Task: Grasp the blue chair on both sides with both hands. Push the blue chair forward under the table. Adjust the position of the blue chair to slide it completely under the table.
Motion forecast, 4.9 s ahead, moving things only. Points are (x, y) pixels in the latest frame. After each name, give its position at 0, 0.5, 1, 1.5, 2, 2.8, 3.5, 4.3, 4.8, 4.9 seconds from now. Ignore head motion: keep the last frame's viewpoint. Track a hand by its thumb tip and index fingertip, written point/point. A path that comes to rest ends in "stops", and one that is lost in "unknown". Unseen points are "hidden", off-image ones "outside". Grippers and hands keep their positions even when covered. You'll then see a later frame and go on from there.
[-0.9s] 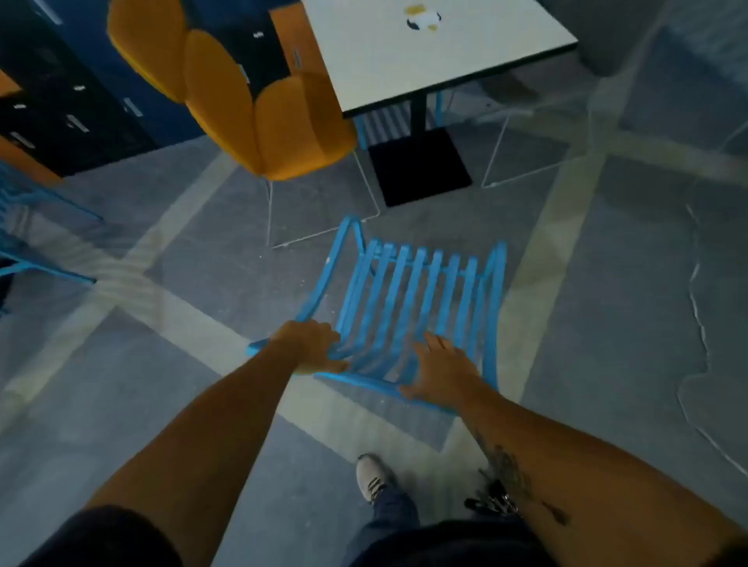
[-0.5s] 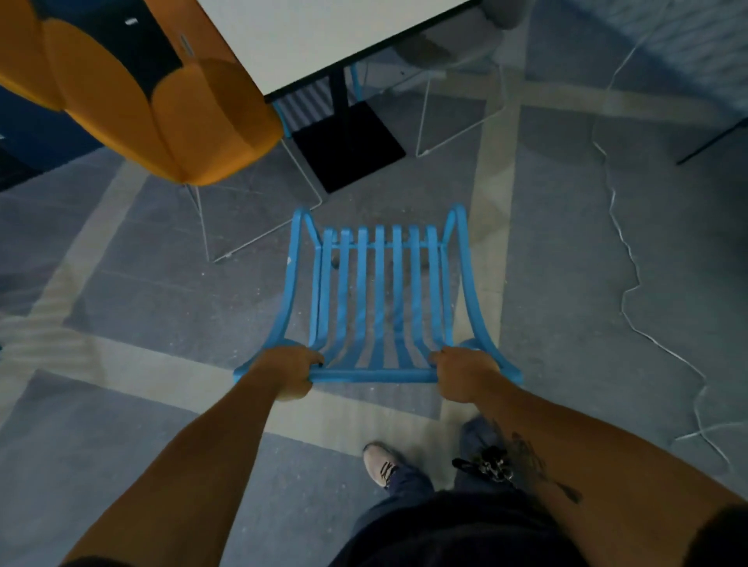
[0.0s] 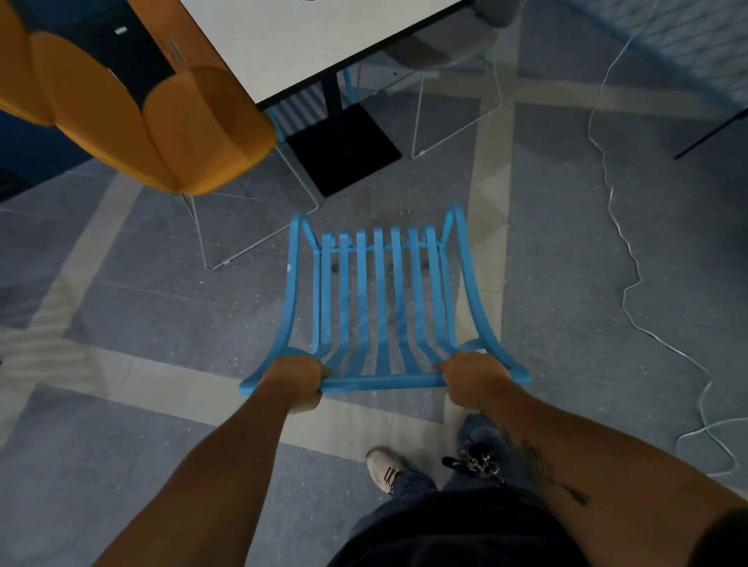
blue slatted armchair: (381, 306) (421, 263) (442, 215) (435, 175) (424, 142) (416, 94) (418, 91) (418, 84) (410, 88) (409, 84)
left hand: (314, 389)/(326, 380) (379, 342)/(383, 339) (411, 293)/(411, 290) (411, 247)/(409, 245) (410, 210)/(408, 212) (408, 157)/(406, 160) (412, 156)/(409, 159) (405, 144)/(403, 147) (396, 151)/(395, 155) (399, 148)/(396, 152)
right hand: (454, 377)/(439, 366) (504, 318)/(487, 314) (523, 256)/(505, 262) (514, 208)/(500, 215) (505, 169)/(496, 177) (494, 109)/(484, 121) (494, 104)/(485, 115) (501, 102)/(490, 113) (486, 104)/(475, 115) (487, 95)/(476, 107)

